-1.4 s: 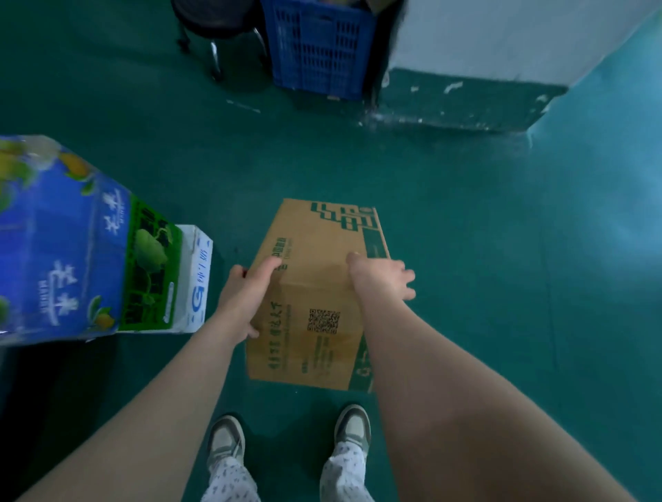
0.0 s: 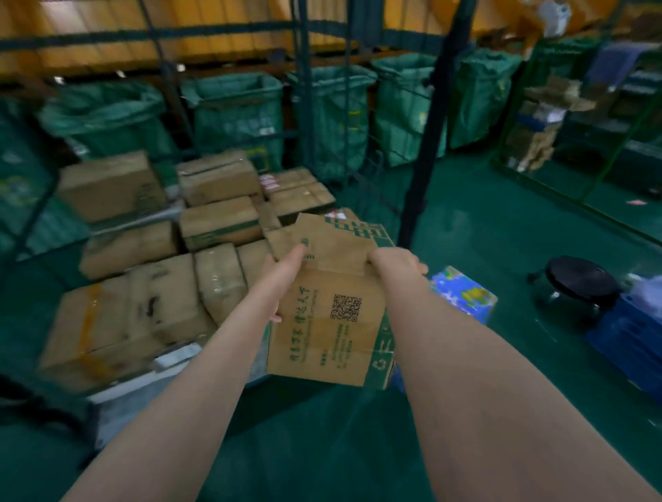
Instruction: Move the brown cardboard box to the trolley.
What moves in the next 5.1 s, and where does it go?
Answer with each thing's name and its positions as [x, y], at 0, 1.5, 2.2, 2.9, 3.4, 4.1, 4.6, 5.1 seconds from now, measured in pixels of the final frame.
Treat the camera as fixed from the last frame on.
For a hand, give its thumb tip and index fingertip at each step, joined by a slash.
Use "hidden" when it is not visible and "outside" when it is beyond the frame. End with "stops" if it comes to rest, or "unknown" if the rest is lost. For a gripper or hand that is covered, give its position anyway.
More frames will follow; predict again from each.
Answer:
brown China Post cardboard box: [331, 300] [194, 148] [201, 147] [190, 150] [194, 147] [206, 146] [204, 138] [199, 141]
left hand: [312, 243]/[286, 259] [175, 119]/[162, 118] [173, 149]/[178, 138] [153, 148]/[155, 137] [156, 143]/[159, 135] [168, 145]/[171, 134] [158, 130]/[166, 114] [171, 130]/[169, 118]
right hand: [378, 262]/[393, 265] [205, 135]/[222, 155] [192, 148]/[199, 164] [210, 134]/[221, 134] [208, 125]/[219, 116] [224, 132]/[231, 116] [220, 125]/[221, 111] [216, 124]/[220, 121]

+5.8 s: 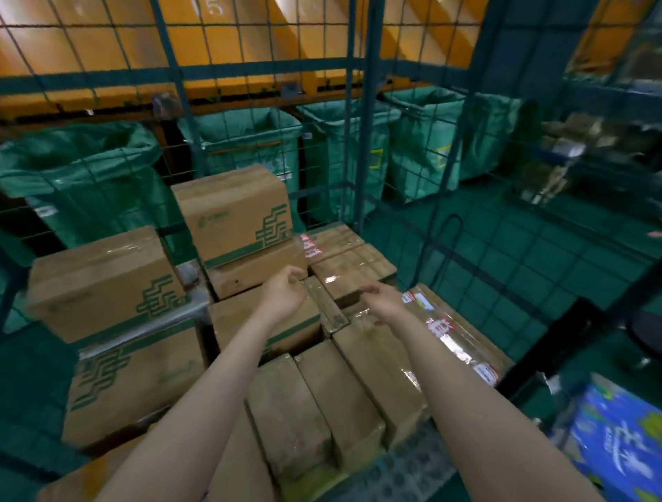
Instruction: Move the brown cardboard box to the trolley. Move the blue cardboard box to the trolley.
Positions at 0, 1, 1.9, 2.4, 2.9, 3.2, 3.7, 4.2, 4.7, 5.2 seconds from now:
blue mango box: [615, 443] [615, 443] [615, 443] [615, 443] [626, 445] [657, 470] outside [546, 465] [437, 334] [377, 242]
left hand: [300, 285]/[303, 271] [501, 385]/[499, 371] outside/[634, 483] [632, 461]/[603, 437] [605, 453]/[577, 445] [643, 447]/[598, 439] [639, 460]/[621, 483] [518, 410]/[504, 440] [430, 315]/[396, 324] [373, 233]/[352, 242]
right hand: [364, 293]/[356, 286] [576, 425]/[550, 410] outside outside outside outside outside [587, 414]/[578, 418] [474, 308]/[464, 302] [401, 229]/[401, 220]

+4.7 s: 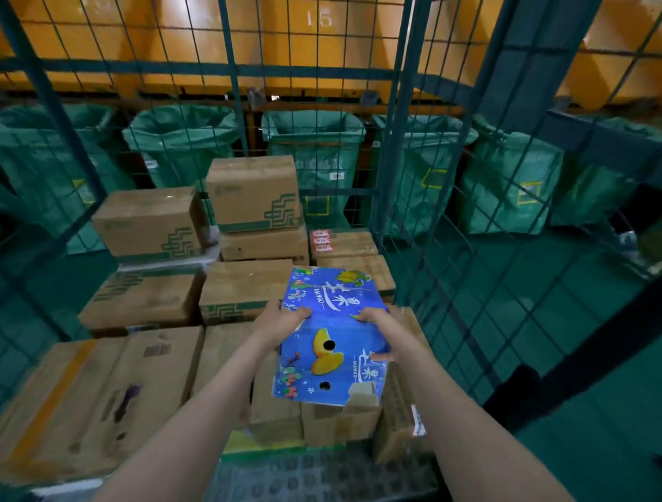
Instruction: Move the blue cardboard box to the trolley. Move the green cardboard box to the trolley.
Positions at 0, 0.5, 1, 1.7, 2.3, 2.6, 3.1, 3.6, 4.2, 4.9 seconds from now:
blue mango box: [331, 333] [348, 253] [331, 225] [321, 233] [319, 234] [320, 236] [326, 233] stops
left hand: [310, 306]/[287, 307] [338, 232]/[322, 237] [322, 220]/[314, 218] [319, 237]/[329, 219] [315, 235]/[323, 221] [319, 237]/[321, 224] [316, 230]/[322, 218] [318, 232]/[329, 220] [369, 309]/[375, 302] outside
right hand: [352, 315]/[367, 313] [367, 236]/[376, 230] [346, 219]/[353, 214] [337, 233]/[343, 220] [334, 236]/[341, 219] [338, 242]/[342, 221] [341, 242]/[342, 227] [339, 247]/[342, 235] [396, 331]/[407, 316] outside

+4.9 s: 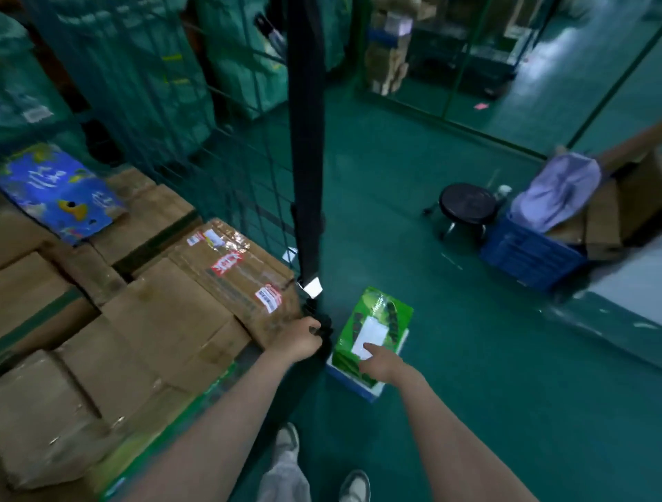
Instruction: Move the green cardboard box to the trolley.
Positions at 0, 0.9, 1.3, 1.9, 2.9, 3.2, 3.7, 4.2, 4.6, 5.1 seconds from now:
green melon-print box: [372, 331] [376, 329] [368, 352] [347, 373] [180, 341] [105, 272] [52, 171] [70, 124] [60, 110] [34, 88]
left hand: [316, 335]/[319, 324] [351, 340]/[338, 337] [354, 334]/[337, 335] [330, 332]/[301, 332] [139, 294]/[118, 304] [51, 249]/[15, 264] [6, 177]/outside [28, 131]/[23, 141] [20, 124]/[14, 130] outside
right hand: [363, 359]/[365, 342] [374, 354]/[392, 361] [381, 348]/[397, 354] [367, 350]/[390, 356] [194, 287]/[230, 287] [111, 227]/[171, 214] [48, 141]/[99, 125] [57, 93]/[81, 89] [49, 73]/[65, 69] [25, 49]/[40, 44]

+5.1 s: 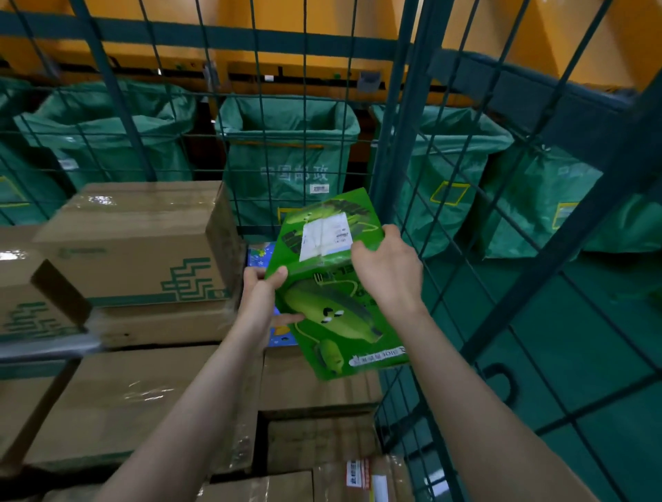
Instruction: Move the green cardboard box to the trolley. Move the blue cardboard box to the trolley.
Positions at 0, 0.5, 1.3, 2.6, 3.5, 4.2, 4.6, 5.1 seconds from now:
green melon-print box: [336, 282] [351, 260] [355, 240] [332, 249] [361, 331] [326, 364] [334, 363] [355, 335]
left hand: [284, 268]/[276, 276] [321, 260]/[313, 255] [327, 231]/[313, 221] [293, 238]/[282, 241] [302, 377]/[288, 374] [275, 416]/[267, 411] [289, 411]/[279, 402] [167, 367]/[163, 365]
right hand: [362, 240]/[381, 229] [388, 260]/[400, 245] [377, 230]/[386, 222] [346, 241]/[377, 242] [372, 390]/[404, 393] [342, 414]/[361, 403] [355, 402]/[371, 371] [235, 358]/[247, 328]

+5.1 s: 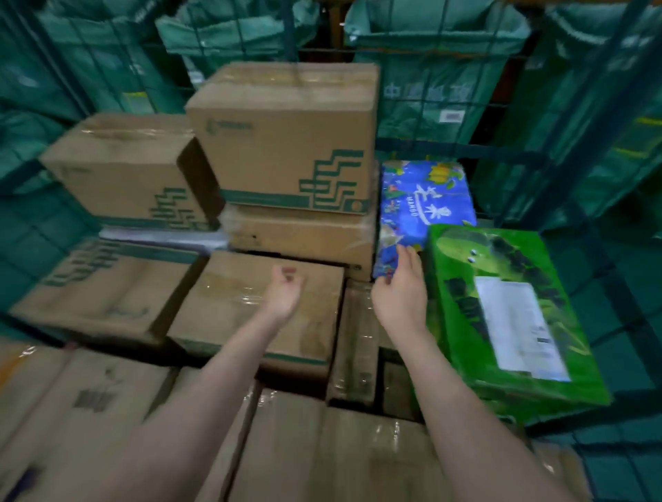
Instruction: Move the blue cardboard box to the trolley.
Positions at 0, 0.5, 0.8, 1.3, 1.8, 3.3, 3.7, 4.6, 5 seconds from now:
brown China Post cardboard box: [290, 137] [290, 137] [290, 137] [290, 137] [251, 136] [230, 134] [222, 134] stops
blue mango box: [424, 207] [424, 207] [424, 207] [424, 207] [424, 207] [424, 207] [399, 206] [456, 183] [464, 104]
left hand: [303, 271]/[295, 269] [226, 232]/[217, 230] [232, 218]/[216, 217] [239, 213]/[220, 211] [208, 182]/[185, 170] [239, 196]/[230, 185] [358, 210]/[365, 213] [424, 207]/[400, 215] [415, 130]/[382, 147]
right hand: [385, 275]/[399, 243] [326, 224]/[356, 219] [335, 216]/[369, 220] [341, 216]/[375, 218] [307, 203]/[328, 186] [301, 199]/[328, 173] [432, 208]/[461, 200] [464, 198]/[498, 201] [470, 128]/[515, 123]

